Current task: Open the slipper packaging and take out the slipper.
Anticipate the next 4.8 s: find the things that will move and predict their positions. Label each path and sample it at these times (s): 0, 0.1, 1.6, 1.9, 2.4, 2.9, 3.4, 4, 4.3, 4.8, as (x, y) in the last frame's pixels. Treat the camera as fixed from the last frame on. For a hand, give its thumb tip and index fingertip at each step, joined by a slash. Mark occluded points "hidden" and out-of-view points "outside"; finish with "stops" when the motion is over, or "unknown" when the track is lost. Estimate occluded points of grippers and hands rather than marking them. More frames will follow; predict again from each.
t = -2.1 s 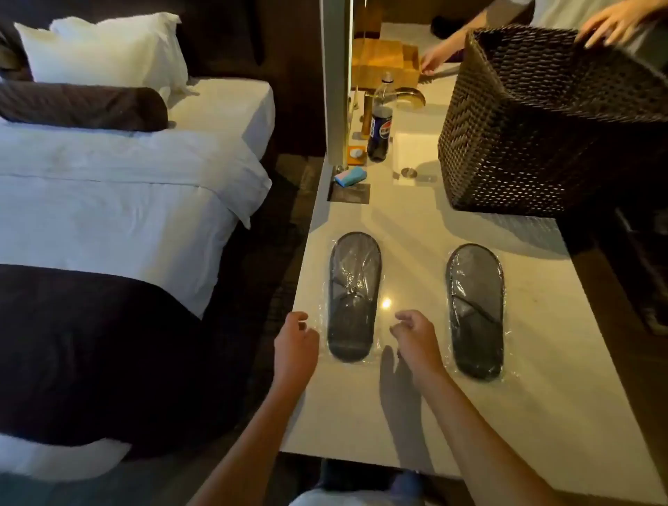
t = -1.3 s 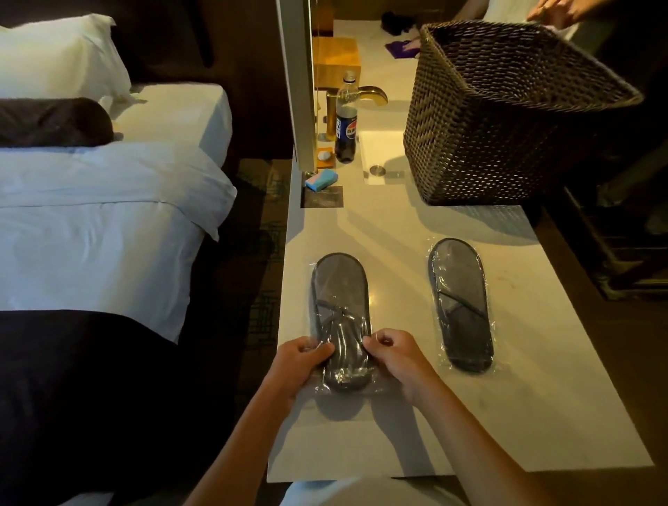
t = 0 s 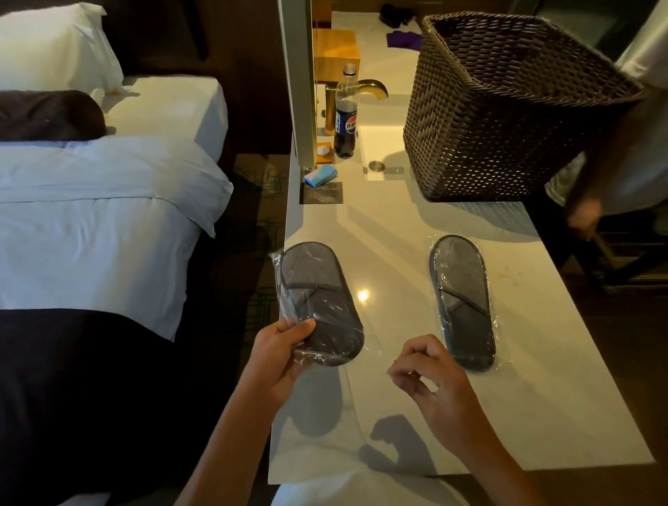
grey slipper: (319, 304) (317, 303) (357, 295) (367, 297) (382, 298) (384, 301) (363, 310) (355, 337) (361, 373) (361, 373)
clear plastic wrapper: (319, 308) (318, 309) (341, 259) (356, 252) (353, 232) (349, 229) stops
left hand: (312, 323)/(318, 325) (311, 322)/(315, 323) (323, 230)/(323, 232) (342, 230)/(344, 232) (343, 207)/(344, 212) (322, 197)/(310, 199) (346, 331)/(338, 301) (342, 348)/(329, 329) (366, 315)/(350, 286) (446, 309)/(428, 294)
right hand: (387, 379)/(387, 372) (397, 367)/(397, 355) (368, 375)/(373, 365) (376, 347)/(378, 340) (384, 326)/(383, 322) (386, 332)/(386, 326) (371, 332)/(374, 320) (362, 337)/(376, 318) (434, 308)/(436, 296) (478, 325)/(497, 318)

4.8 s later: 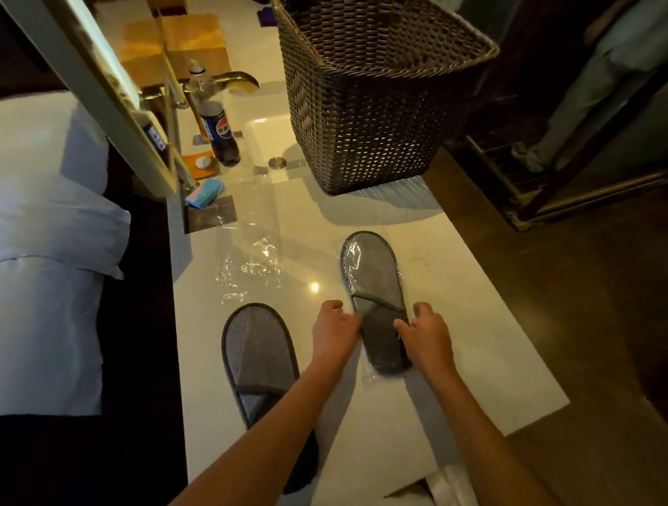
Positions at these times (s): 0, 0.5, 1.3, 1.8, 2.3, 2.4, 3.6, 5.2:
grey slipper with creased toe: (376, 302) (357, 323) (214, 328) (213, 322) (200, 310) (208, 310) (274, 319) (334, 348)
clear plastic wrapper: (376, 305) (358, 327) (210, 336) (212, 332) (208, 321) (210, 321) (256, 257) (304, 226)
left hand: (359, 317)/(342, 302) (356, 338)/(352, 332) (207, 354)/(212, 342) (203, 350)/(206, 337) (198, 332)/(199, 327) (206, 330)/(209, 330) (230, 240)/(233, 245) (277, 211)/(278, 215)
right hand: (397, 320)/(415, 306) (365, 342)/(381, 337) (272, 386)/(264, 373) (280, 382)/(274, 387) (281, 396)/(280, 366) (251, 435)/(244, 387) (298, 400)/(298, 383) (343, 359)/(343, 345)

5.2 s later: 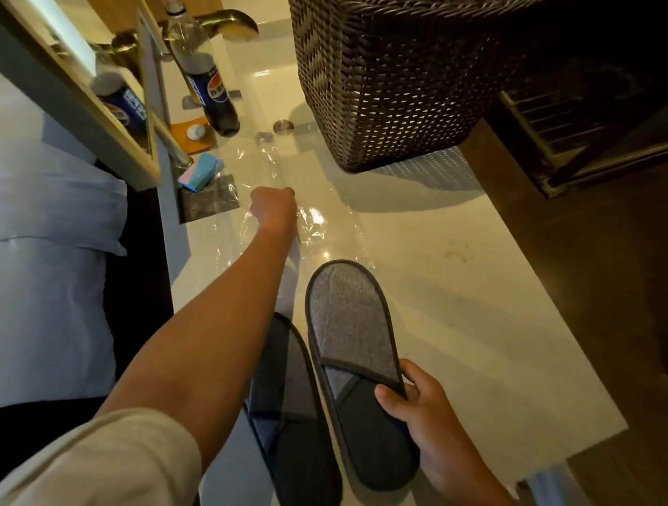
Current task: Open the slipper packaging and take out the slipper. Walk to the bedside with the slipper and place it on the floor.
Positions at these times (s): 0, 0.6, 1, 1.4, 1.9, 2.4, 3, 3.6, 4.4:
grey slipper with creased toe: (360, 373) (364, 403) (337, 463) outside outside outside hidden hidden hidden
left hand: (286, 196)/(288, 201) (320, 355)/(312, 337) (299, 440)/(283, 401) outside/(246, 491) outside unknown
right hand: (371, 388)/(370, 371) (376, 417)/(375, 398) (345, 468)/(350, 433) (311, 487)/(307, 452) outside outside unknown

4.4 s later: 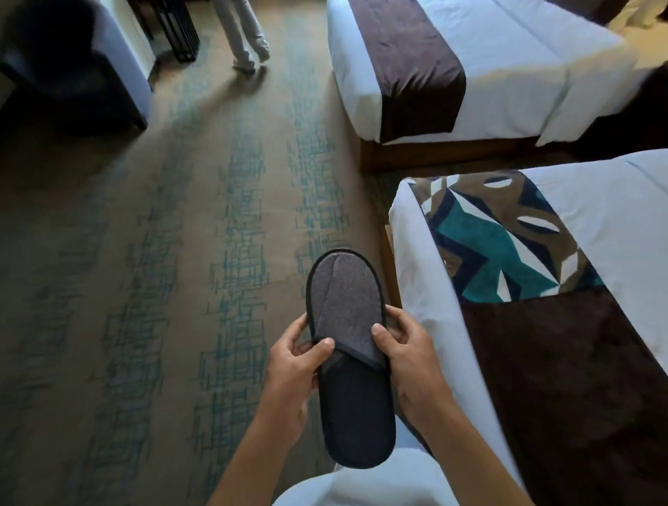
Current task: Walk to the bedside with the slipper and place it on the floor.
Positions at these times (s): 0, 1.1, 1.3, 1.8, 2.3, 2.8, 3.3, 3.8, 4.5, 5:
grey slipper with creased toe: (351, 357) (369, 60) (385, 42) (459, 27) (536, 20) (600, 9) (596, 81) (545, 169) (526, 189) (526, 187)
left hand: (335, 340)/(320, 313) (365, 54)/(362, 46) (382, 36)/(382, 25) (459, 20)/(463, 16) (540, 13)/(546, 12) (604, 3)/(612, 4) (601, 76)/(606, 77) (550, 164)/(553, 162) (528, 186)/(532, 184) (528, 185)/(531, 185)
right hand: (372, 322)/(375, 307) (383, 57)/(390, 57) (399, 41)/(406, 43) (474, 29)/(482, 35) (553, 22)/(562, 29) (614, 13)/(623, 25) (608, 86)/(615, 93) (554, 174)/(559, 179) (533, 191)/(541, 198) (530, 185)/(529, 193)

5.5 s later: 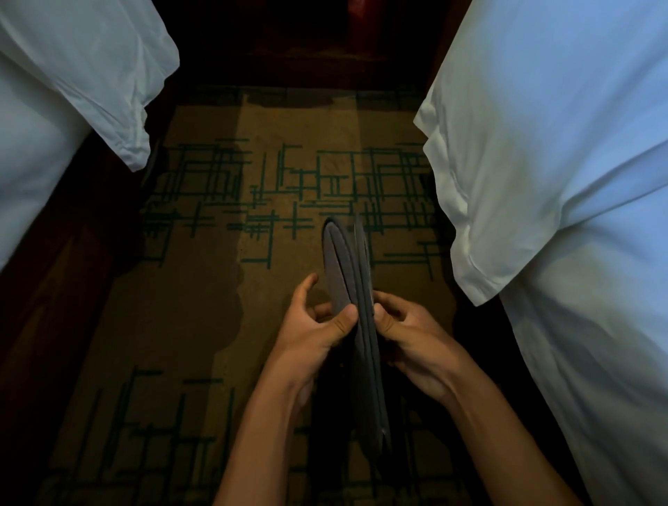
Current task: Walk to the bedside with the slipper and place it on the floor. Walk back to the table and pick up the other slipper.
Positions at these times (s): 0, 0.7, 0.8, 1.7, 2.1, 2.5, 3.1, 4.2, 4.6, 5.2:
grey slipper with creased toe: (369, 329) (350, 283) (344, 284) (331, 284) (331, 284) (335, 284) (335, 284) (335, 284) (335, 284) hidden
grey slipper: (352, 318) (354, 356) (352, 358) (335, 344) (335, 345) (337, 343) (337, 343) (337, 343) (337, 343) hidden
left hand: (359, 308)/(321, 271) (328, 365)/(319, 364) (333, 368)/(321, 368) (319, 358)/(333, 379) (319, 358)/(332, 377) (280, 393)/(284, 394) unknown
right hand: (365, 311)/(357, 295) (340, 281)/(353, 247) (329, 285)/(337, 243) (318, 295)/(322, 250) (326, 289)/(330, 258) (379, 323)/(377, 307) unknown

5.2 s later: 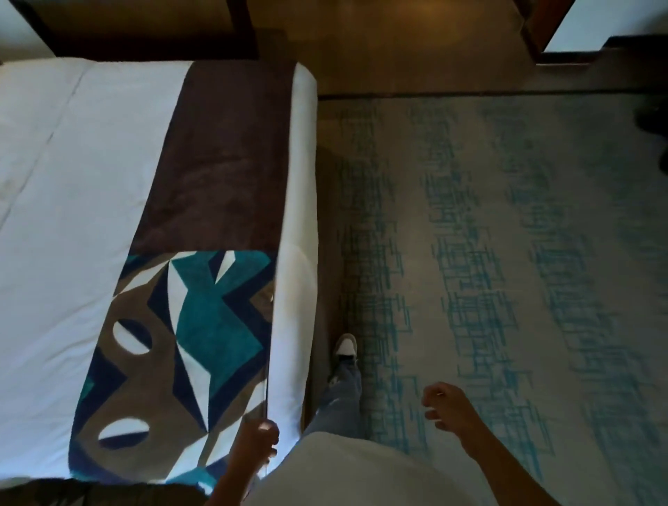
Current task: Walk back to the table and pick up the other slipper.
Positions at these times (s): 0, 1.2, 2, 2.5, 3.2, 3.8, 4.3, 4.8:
left hand: (263, 420)/(270, 440) (319, 109)/(322, 105) outside outside outside unknown
right hand: (430, 400)/(422, 403) (413, 70)/(409, 72) (389, 10)/(387, 6) outside outside outside outside outside

